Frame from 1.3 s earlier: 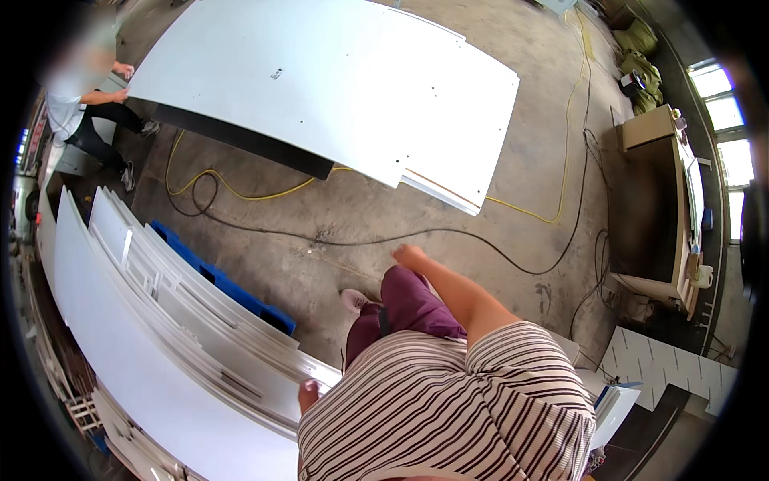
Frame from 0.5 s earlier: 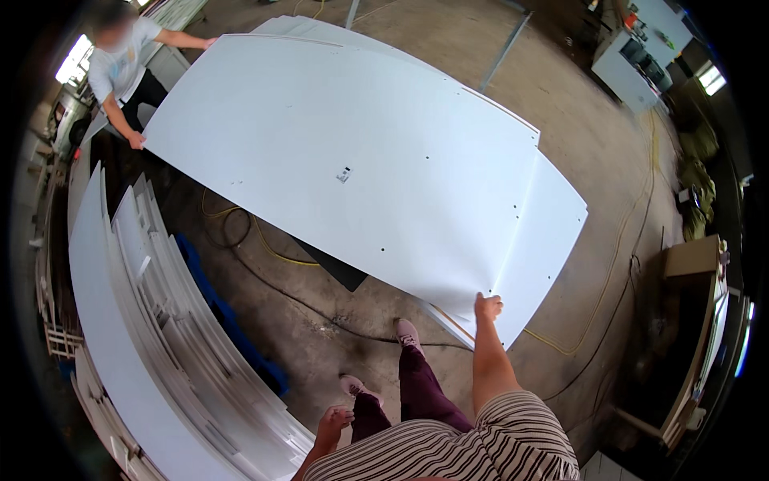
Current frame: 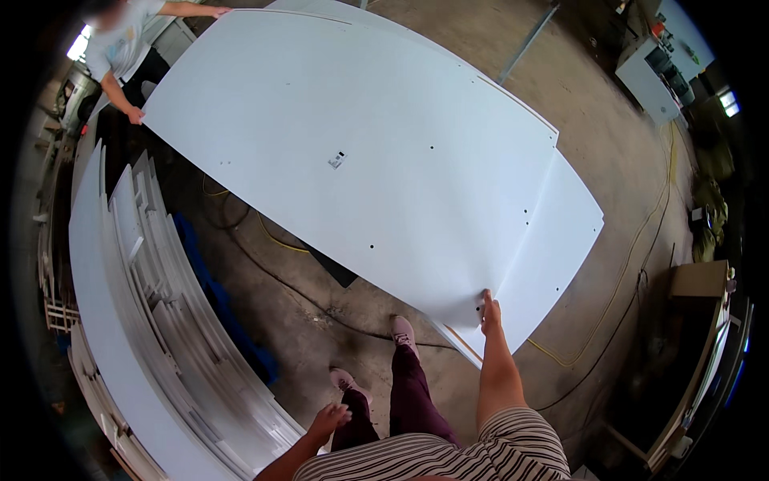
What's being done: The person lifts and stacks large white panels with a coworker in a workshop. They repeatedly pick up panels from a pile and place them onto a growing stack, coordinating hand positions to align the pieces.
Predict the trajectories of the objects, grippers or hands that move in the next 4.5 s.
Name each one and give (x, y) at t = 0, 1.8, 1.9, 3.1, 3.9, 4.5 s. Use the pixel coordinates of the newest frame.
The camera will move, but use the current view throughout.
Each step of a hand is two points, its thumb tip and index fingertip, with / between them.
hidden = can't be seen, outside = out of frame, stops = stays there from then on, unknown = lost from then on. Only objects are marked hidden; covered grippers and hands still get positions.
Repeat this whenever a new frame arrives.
large white panel with short grooves: (354, 150) (131, 426) (132, 427) (119, 439) stops
medium white panel with drilled holes: hidden hidden hidden (326, 190) (382, 151) (315, 167)
small square white panel with groove: hidden hidden hidden (221, 135) (221, 135) (260, 90)
left hand: (345, 407)/(349, 410) outside outside outside (276, 377)/(279, 375) (258, 375)/(265, 376)
right hand: (489, 292)/(483, 303) (228, 429)/(216, 411) (228, 433)/(221, 416) (300, 374)/(299, 372) (379, 247)/(379, 255) (307, 269)/(304, 273)

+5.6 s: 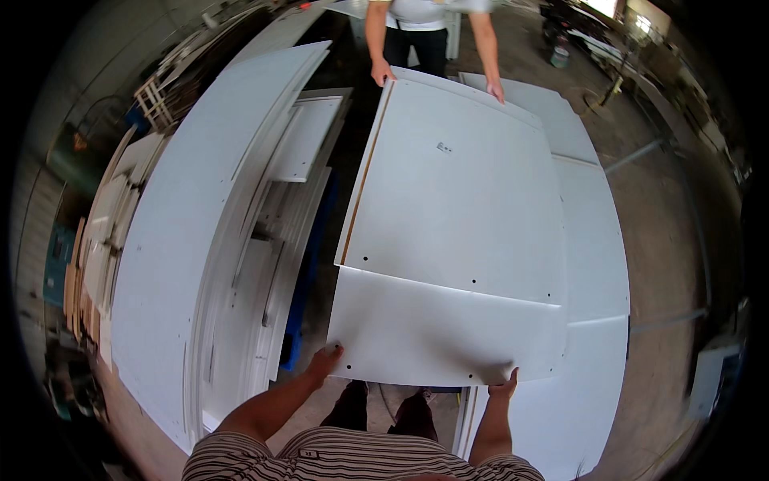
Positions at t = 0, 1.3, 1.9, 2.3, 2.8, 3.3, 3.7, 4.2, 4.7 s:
medium white panel with drilled holes: (451, 295) (169, 278) (144, 260) (148, 243) (169, 207) (166, 209) (167, 209) (158, 240) (178, 254)
small square white panel with groove: (457, 186) (129, 202) (105, 190) (127, 164) (154, 137) (138, 140) (122, 144) (106, 164) (106, 164)
left hand: (341, 348)/(341, 349) (151, 299)/(144, 294) (190, 326)/(175, 323) (169, 299)/(160, 295) (171, 296)/(163, 290) (172, 305)/(163, 298) (204, 355)/(206, 361) (198, 353)/(210, 347) (225, 391)/(229, 392)
right hand: (511, 367)/(499, 361) (226, 346)/(225, 353) (230, 331)/(224, 316) (205, 310)/(200, 301) (283, 222)/(297, 222) (278, 222)/(283, 225) (267, 225)/(272, 230) (249, 264)/(254, 269) (310, 230)/(307, 232)

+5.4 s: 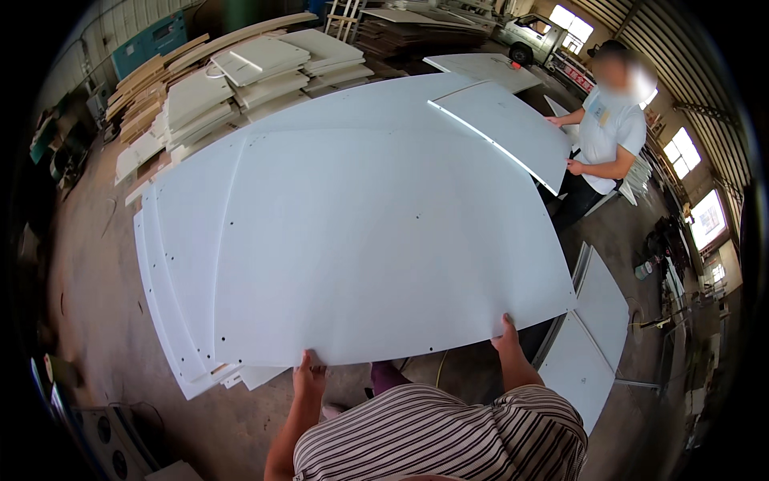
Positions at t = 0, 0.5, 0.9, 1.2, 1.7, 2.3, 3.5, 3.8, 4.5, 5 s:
medium white panel with drilled holes: (373, 234) (364, 262) (321, 268) (299, 237) (295, 218) (291, 211) (269, 192) stops
long white panel with brown groove: (539, 439) (539, 439) (539, 439) (539, 439) (539, 439) (539, 439) (539, 439) (539, 439) (539, 439) outside
left hand: (308, 359)/(306, 352) (281, 410)/(280, 402) (267, 435)/(279, 429) (254, 405)/(263, 400) (240, 371)/(249, 370) (238, 365)/(253, 371) (309, 437)/(300, 432) (334, 447)/(328, 444) outside outside
right hand: (503, 315)/(499, 312) (487, 346)/(481, 341) (457, 332)/(451, 328) (434, 289)/(429, 286) (413, 252)/(406, 248) (400, 256)/(402, 260) outside outside outside outside

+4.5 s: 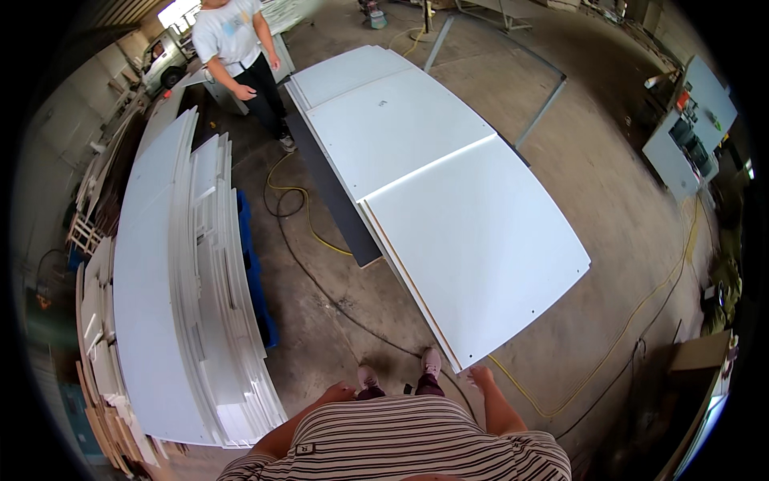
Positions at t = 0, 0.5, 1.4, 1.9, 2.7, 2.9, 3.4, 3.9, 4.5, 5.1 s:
long white panel with brown groove: (463, 234) (453, 233) (470, 239) (452, 248) (383, 259) (373, 254) (322, 268) (230, 343) (188, 370) (146, 399)
small square white panel: (396, 126) (396, 126) (396, 126) (366, 158) (322, 157) (315, 153) (258, 165) (145, 262) (137, 256) (114, 295)
left hand: (350, 399)/(348, 398) (341, 389)/(343, 389) (336, 416)/(335, 417) (370, 408)/(371, 413) (407, 415)/(402, 405) (392, 400)/(393, 407) (344, 431)/(348, 432) (259, 459)/(271, 460) (236, 461)/(237, 462) (213, 467)/(225, 463)
right hand: (463, 369)/(460, 370) (451, 348)/(451, 351) (467, 360)/(478, 364) (501, 357)/(498, 361) (485, 350)/(477, 350) (498, 329)/(488, 332) (475, 356)/(462, 359) (372, 441)/(367, 432) (316, 434)/(313, 432) (248, 456)/(252, 459)

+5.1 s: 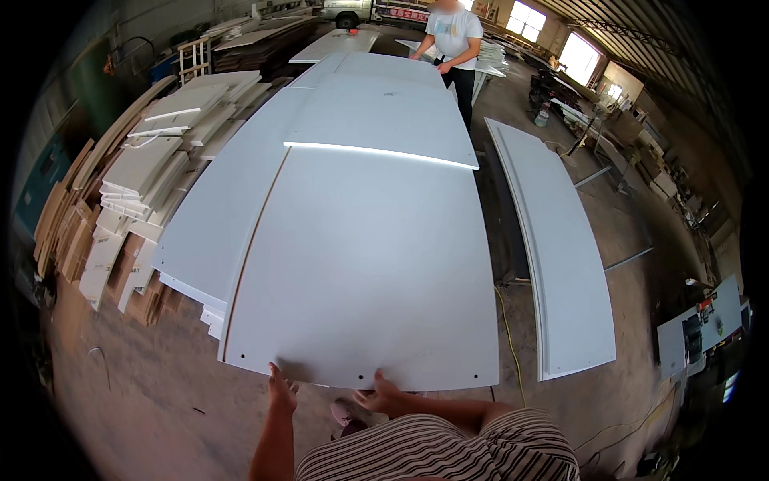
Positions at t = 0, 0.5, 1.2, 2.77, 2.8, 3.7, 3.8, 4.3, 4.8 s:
long white panel with brown groove: (367, 222) (348, 216) (295, 207) (328, 163) stops
small square white panel: (384, 114) (363, 105) (321, 103) (470, 78) (470, 78) (470, 78) (470, 78) hidden hidden
left hand: (265, 365)/(277, 369) (234, 349)/(243, 350) (172, 304)/(179, 306) (265, 301)/(260, 307) (273, 294)/(267, 297) (418, 326)/(413, 325) (427, 331)/(421, 330) (416, 334)/(414, 341) (471, 360)/(465, 365)
right hand: (371, 372)/(361, 379) (471, 322)/(469, 324) (381, 327)/(361, 324) (472, 404)/(470, 405) (470, 402)/(467, 404) (491, 386)/(489, 389) (493, 390)/(494, 390) (480, 392)/(482, 391) (520, 384)/(517, 390)

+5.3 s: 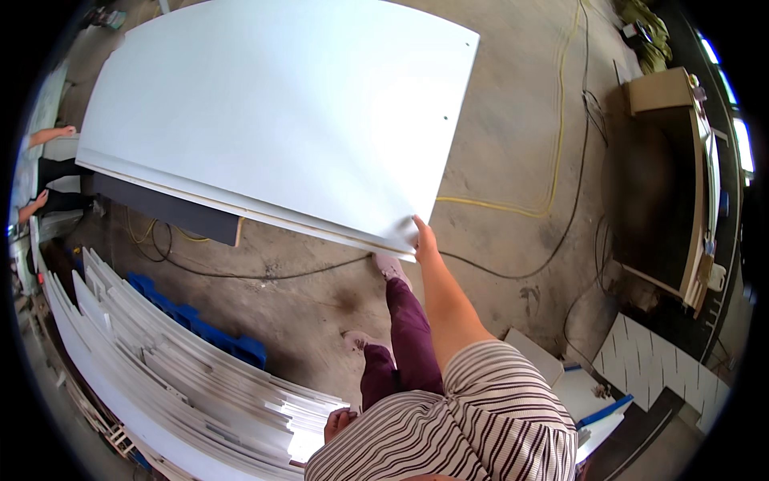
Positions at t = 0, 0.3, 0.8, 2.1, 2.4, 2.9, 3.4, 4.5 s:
long plain white panel: (276, 108) (227, 113) (169, 165) (140, 363) (141, 389) (188, 479) (190, 464) (164, 445)
left hand: (345, 413)/(347, 411) (347, 366)/(355, 366) (318, 343)/(320, 338) (315, 440)/(319, 435) (309, 446)/(315, 439) outside outside outside
right hand: (416, 218)/(413, 225) (409, 240)/(408, 243) (354, 292)/(345, 301) (368, 243)/(360, 254) (342, 265)/(333, 280) (286, 475)/(297, 476) (256, 459)/(262, 453) (380, 317)/(379, 308)

